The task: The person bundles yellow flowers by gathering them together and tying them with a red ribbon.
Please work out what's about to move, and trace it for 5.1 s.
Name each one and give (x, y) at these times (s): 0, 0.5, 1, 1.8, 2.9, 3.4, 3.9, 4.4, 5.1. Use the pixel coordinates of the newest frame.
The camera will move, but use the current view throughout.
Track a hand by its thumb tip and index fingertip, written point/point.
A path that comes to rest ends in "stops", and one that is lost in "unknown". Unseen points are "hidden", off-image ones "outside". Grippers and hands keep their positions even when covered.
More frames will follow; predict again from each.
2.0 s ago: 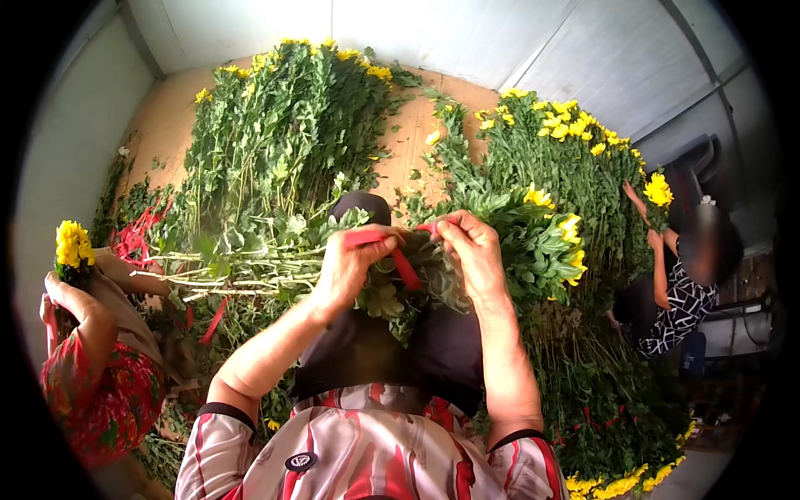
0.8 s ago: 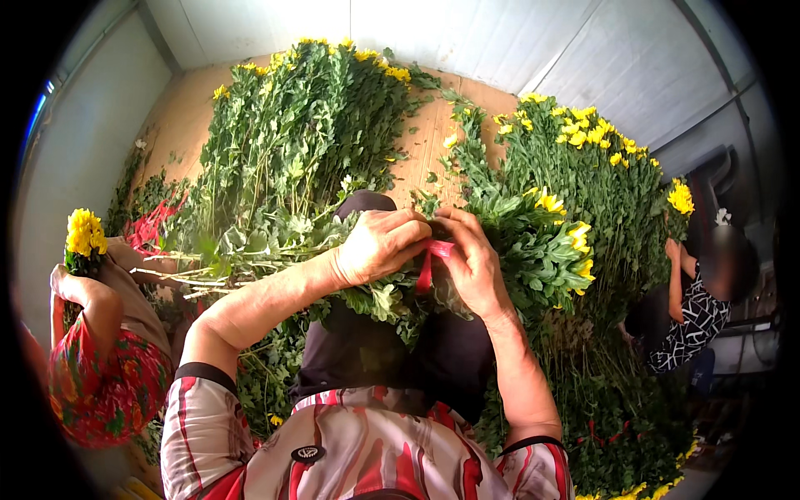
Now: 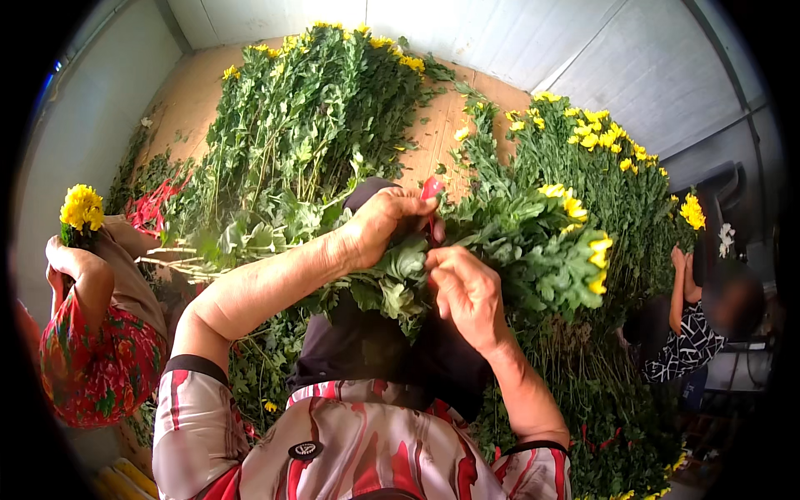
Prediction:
bunch of yellow chrysanthemums: (419, 250) (416, 261) (420, 262) (420, 259) (387, 249) (420, 258) (430, 260) (458, 279) (598, 430)
red ribbon: (432, 225) (448, 246) (432, 264) (432, 273) (439, 277) (482, 272) (482, 287) (423, 288) (590, 449)
left hand: (433, 202)/(429, 219) (437, 264)/(437, 259) (432, 275)/(433, 265) (430, 262)/(435, 249) (438, 275)/(435, 254) (282, 265)/(282, 240) (206, 260)/(199, 256) (170, 211)/(161, 202) (248, 167)/(247, 171)
right hand: (435, 272)/(438, 277) (448, 284)/(449, 288) (454, 261)/(457, 243) (450, 263)/(461, 250) (456, 246)/(455, 223) (493, 255)/(494, 240) (466, 298)/(467, 242) (444, 276)/(441, 251) (577, 454)/(613, 442)

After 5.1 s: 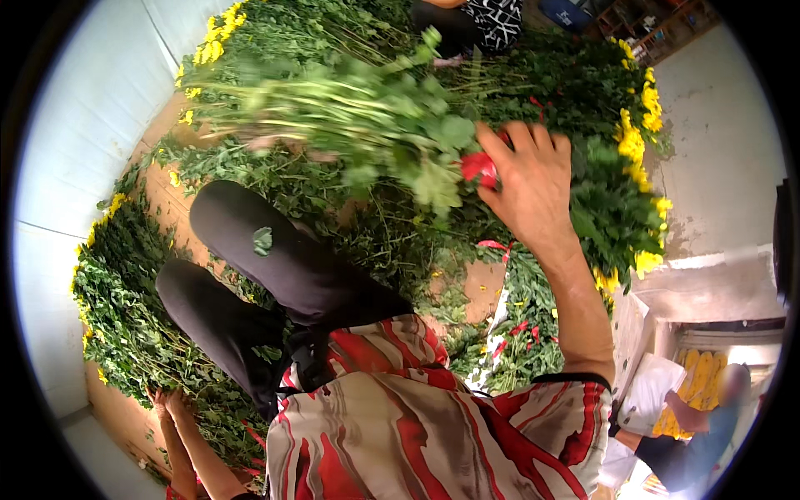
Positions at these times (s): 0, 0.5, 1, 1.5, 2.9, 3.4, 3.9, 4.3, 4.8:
bunch of yellow chrysanthemums: (450, 150) (653, 286) hidden hidden hidden hidden hidden hidden hidden
red ribbon: (479, 167) (653, 300) hidden hidden hidden hidden hidden hidden hidden
bunch of yellow chrysanthemums: hidden hidden hidden (226, 169) (229, 184) (219, 186) (199, 203) (212, 215) (210, 221)
loose leafy stem: hidden hidden hidden hidden (158, 158) (158, 158) (158, 158) (158, 158) (140, 167)
left hand: (167, 385)/(173, 386) (113, 283)/(114, 296) (126, 280)/(126, 276) (184, 308)/(185, 308) (218, 203)/(228, 201) (226, 193)/(223, 188) (217, 201)/(225, 199) (226, 217)/(233, 214) (221, 221)/(226, 218)
right hand: (485, 185)/(480, 132) (645, 296)/(649, 295) (570, 308)/(567, 311) (314, 184)/(312, 174) (261, 166)/(283, 151) (259, 190)/(262, 188) (229, 204)/(234, 199) (261, 149)/(270, 119) (257, 148)/(260, 137)

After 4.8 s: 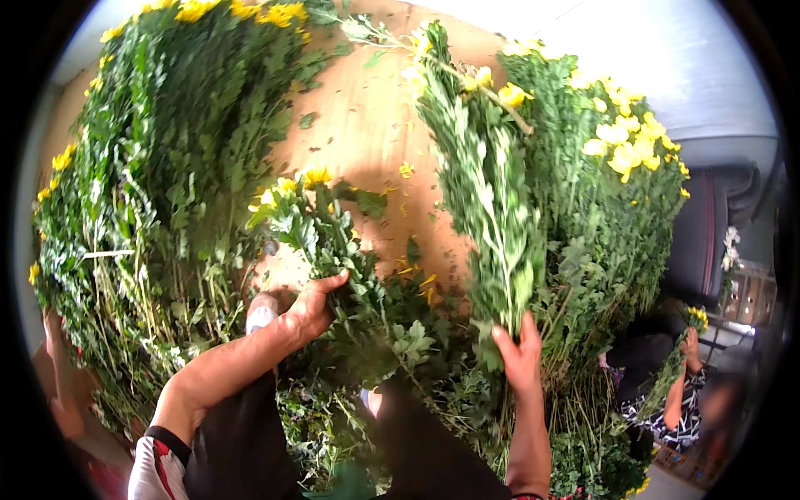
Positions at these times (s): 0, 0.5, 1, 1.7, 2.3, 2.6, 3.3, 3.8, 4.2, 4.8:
bunch of yellow chrysanthemums: (338, 269) (331, 272) (324, 284) (326, 284) (335, 273) stops
loose leafy stem: (371, 32) (324, 84) (380, 44) (381, 32) stops
left hand: (346, 273)/(355, 274) (344, 281)/(353, 279) (331, 295)/(340, 288) (340, 292)/(348, 286) (345, 279)/(354, 277) stops
right hand: (497, 330)/(509, 302) (439, 290)/(456, 271) (526, 128)/(482, 115) (421, 276)/(441, 248) (389, 327)/(395, 304) (378, 340)/(385, 311) (499, 253)/(508, 246) (532, 267)/(520, 272) (408, 295)/(414, 283) (431, 290)/(428, 284)

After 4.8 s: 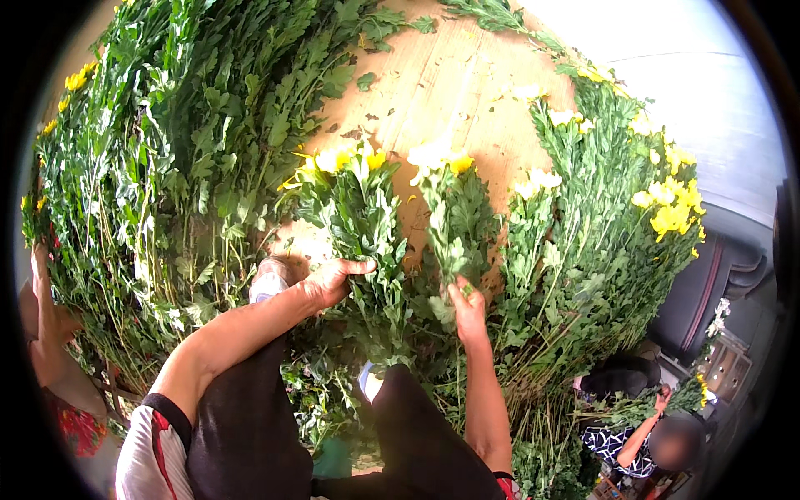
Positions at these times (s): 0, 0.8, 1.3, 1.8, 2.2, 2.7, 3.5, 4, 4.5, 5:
bunch of yellow chrysanthemums: (365, 250) (362, 250) (368, 251) (379, 252) (380, 247) (366, 247) (366, 250) (377, 260) (387, 259) (380, 256)
right hand: (451, 285)/(447, 277) (499, 275)/(493, 271) (524, 277)/(541, 276) (515, 303)/(523, 290) (400, 297)/(419, 274) (476, 285)/(487, 277) (431, 269)/(468, 253) (410, 322)/(412, 300) (482, 286)/(514, 276) (417, 324)/(423, 292)

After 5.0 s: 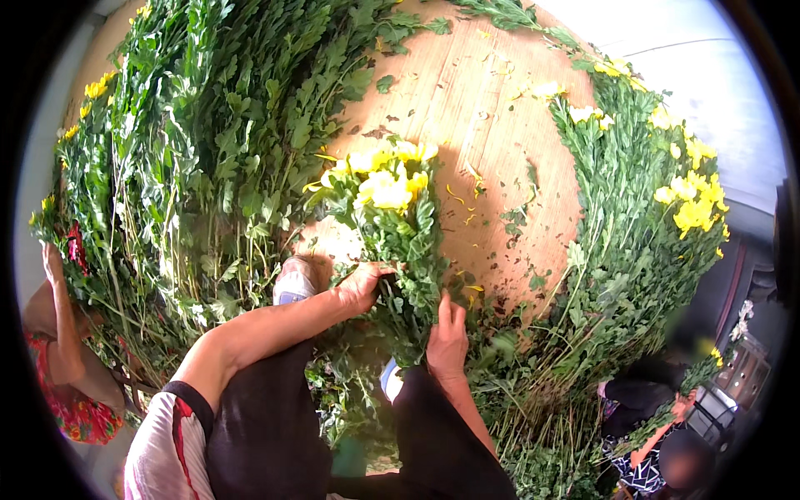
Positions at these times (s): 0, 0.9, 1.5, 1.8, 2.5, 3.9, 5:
bunch of yellow chrysanthemums: (402, 256) (421, 259) (411, 256) (399, 259) (365, 263) (373, 258) (373, 260)
loose leafy stem: (500, 14) (500, 14) (500, 14) (500, 14) (467, 34) stops
left hand: (398, 268)/(403, 265) (421, 280)/(430, 273) (411, 274)/(414, 279) (398, 275)/(406, 279) (362, 273)/(366, 276) (368, 264)/(379, 280) (370, 264)/(380, 280)
right hand: (439, 324)/(445, 291) (447, 269)/(470, 238) (564, 263)/(604, 253) (587, 262)/(613, 245) (496, 345)/(519, 323) (460, 249)/(480, 217) (524, 289)/(511, 291)

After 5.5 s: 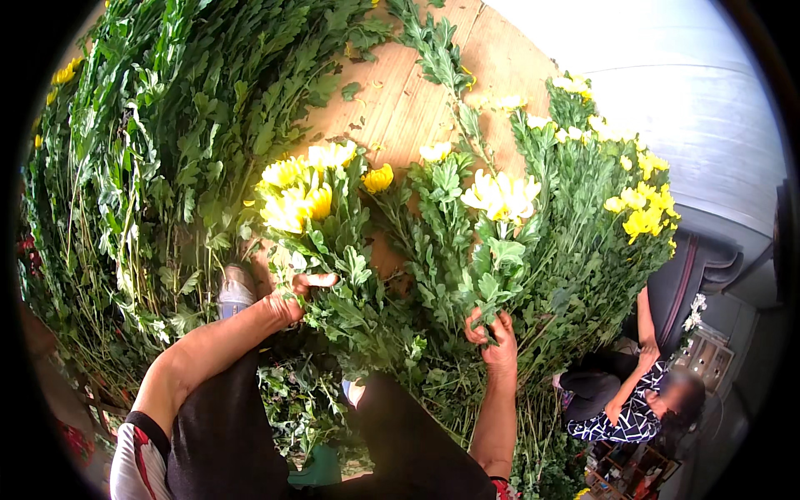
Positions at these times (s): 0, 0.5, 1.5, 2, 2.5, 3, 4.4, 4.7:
bunch of yellow chrysanthemums: (338, 269) (336, 273) (342, 263) (356, 242) (352, 236) (343, 245) hidden hidden
left hand: (333, 277)/(342, 284) (334, 278)/(345, 282) (347, 271)/(345, 259) (314, 280)/(333, 265) (346, 267)/(356, 255) (344, 260)/(342, 258) unknown
right hand: (492, 313)/(478, 315) (472, 336)/(472, 319) (448, 298)/(459, 279) (377, 301)/(376, 281) (349, 312)/(388, 273) (592, 267)/(600, 262) unknown

